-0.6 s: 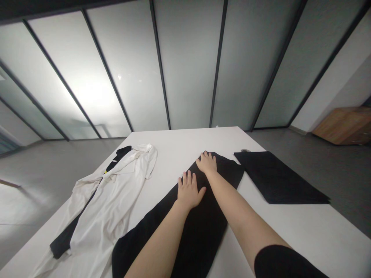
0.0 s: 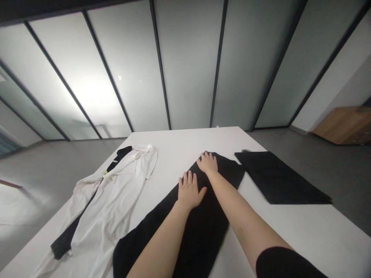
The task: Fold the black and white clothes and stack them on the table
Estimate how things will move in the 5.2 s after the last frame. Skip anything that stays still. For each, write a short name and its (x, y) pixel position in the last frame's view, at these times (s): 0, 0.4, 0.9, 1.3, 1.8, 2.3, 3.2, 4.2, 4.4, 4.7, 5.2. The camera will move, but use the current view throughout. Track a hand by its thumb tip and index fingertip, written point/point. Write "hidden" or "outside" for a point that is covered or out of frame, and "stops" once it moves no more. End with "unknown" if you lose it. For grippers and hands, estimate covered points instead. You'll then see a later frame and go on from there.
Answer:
black trousers: (194, 219) (194, 219) (194, 219) (194, 219) (194, 219) (194, 219) (188, 206) (187, 198) (187, 199) (185, 199) (185, 194)
left hand: (205, 187)/(194, 174) (204, 186)/(195, 173) (204, 186)/(195, 173) (200, 212)/(194, 190) (185, 217)/(189, 199) (179, 214)/(183, 201) (166, 204)/(167, 197) (167, 199)/(163, 189) stops
right hand: (199, 159)/(201, 154) (201, 164)/(195, 160) (202, 178)/(200, 170) (202, 174)/(199, 166) (204, 173)/(201, 167) (235, 171)/(236, 169) (211, 159)/(213, 153) (204, 158)/(207, 155) (207, 166)/(208, 161) (198, 178)/(200, 168) unknown

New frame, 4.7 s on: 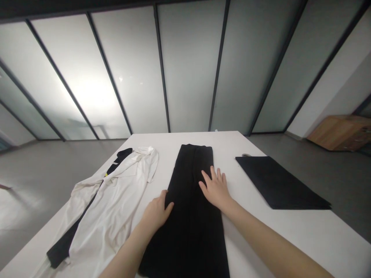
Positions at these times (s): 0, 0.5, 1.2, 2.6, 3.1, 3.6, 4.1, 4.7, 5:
black trousers: (190, 204) (190, 199) (190, 184) (192, 182) (192, 181) (192, 180) (192, 181) (191, 177) (191, 173)
left hand: (170, 203)/(167, 193) (170, 201)/(166, 192) (179, 212)/(179, 201) (193, 238)/(191, 235) (186, 233)/(188, 233) (184, 229)/(188, 219) (177, 234)/(180, 232) (181, 220)/(184, 212) (174, 206)/(175, 203)

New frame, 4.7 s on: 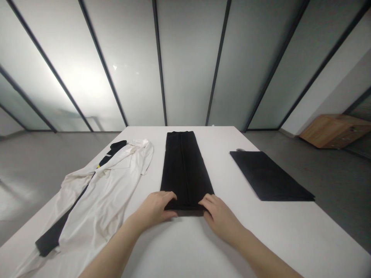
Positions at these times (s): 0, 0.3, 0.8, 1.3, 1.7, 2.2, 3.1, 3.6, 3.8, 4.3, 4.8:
black trousers: (185, 170) (185, 166) (187, 202) (188, 207) (188, 207) (188, 207) (189, 209) (190, 218) stops
left hand: (173, 211)/(176, 203) (166, 198)/(168, 195) (161, 263)/(175, 251) (172, 203)/(176, 195) (158, 187)/(163, 185) (168, 187)/(166, 183) (167, 191)/(168, 188) (164, 232)/(163, 231) (161, 222)/(162, 236) (168, 190)/(164, 187) (170, 190)/(169, 186)
right hand: (209, 212)/(197, 209) (211, 195)/(207, 190) (227, 259)/(216, 250) (207, 200)/(202, 195) (216, 194)/(208, 187) (213, 197)/(209, 183) (214, 192)/(210, 188) (230, 239)/(224, 236) (221, 226)/(220, 230) (214, 199)/(214, 196) (213, 191)/(210, 185)

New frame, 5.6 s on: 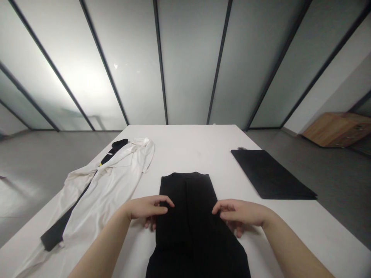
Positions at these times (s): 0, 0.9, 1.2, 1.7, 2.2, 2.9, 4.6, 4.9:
black trousers: (191, 228) (191, 227) (192, 228) (192, 227) (191, 211) (190, 200) (186, 176) (187, 178)
left hand: (169, 212)/(173, 209) (160, 178)/(159, 182) (161, 180)/(159, 190) (164, 179)/(173, 183) (165, 146)/(170, 151) (168, 183)/(162, 175) (167, 162)/(167, 162) (166, 180)/(160, 174)
right hand: (221, 220)/(214, 215) (216, 183)/(213, 181) (215, 186)/(216, 190) (215, 183)/(203, 189) (209, 150)/(201, 154) (206, 180)/(207, 173) (203, 167)/(202, 164) (207, 183)/(209, 173)

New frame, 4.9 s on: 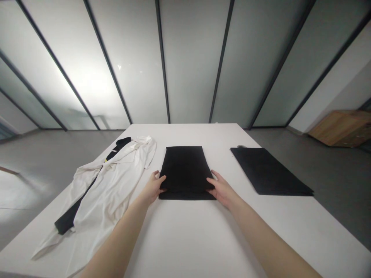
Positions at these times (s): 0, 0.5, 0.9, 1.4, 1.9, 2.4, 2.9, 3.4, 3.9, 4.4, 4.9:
left hand: (167, 175)/(161, 169) (168, 183)/(167, 177) (168, 187)/(167, 180) (167, 183)/(164, 175) (165, 182)/(162, 174) (163, 182)/(160, 177) (181, 193)/(183, 180) (176, 184)/(173, 171) (179, 190)/(179, 176) (187, 201)/(188, 184) (180, 202)/(178, 179)
right hand: (206, 178)/(207, 169) (210, 187)/(206, 177) (212, 189)/(208, 182) (209, 184)/(211, 175) (209, 180)/(212, 178) (211, 183)/(210, 183) (191, 192)/(190, 180) (195, 186)/(197, 174) (193, 189)/(192, 176) (188, 197)/(184, 182) (197, 190)/(197, 178)

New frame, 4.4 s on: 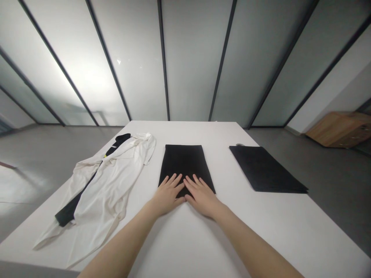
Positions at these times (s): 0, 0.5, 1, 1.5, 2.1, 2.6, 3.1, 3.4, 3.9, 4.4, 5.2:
black trousers: (185, 170) (185, 170) (185, 170) (185, 166) (189, 201) stops
left hand: (185, 197)/(187, 180) (178, 197)/(177, 175) (163, 184)/(172, 180) (166, 180)/(169, 177) (181, 185)/(183, 184) (178, 185)/(173, 173) (168, 174)/(166, 166) (179, 186)/(180, 174) (175, 155)/(179, 151) (165, 157)/(167, 152) (170, 161)/(169, 163)
right hand: (187, 193)/(183, 178) (196, 186)/(196, 175) (197, 196)/(193, 181) (208, 185)/(197, 180) (192, 190)/(189, 192) (194, 185)/(194, 174) (200, 180)/(197, 171) (192, 190)/(190, 178) (193, 154)/(187, 150) (204, 156)/(205, 150) (204, 161)/(204, 160)

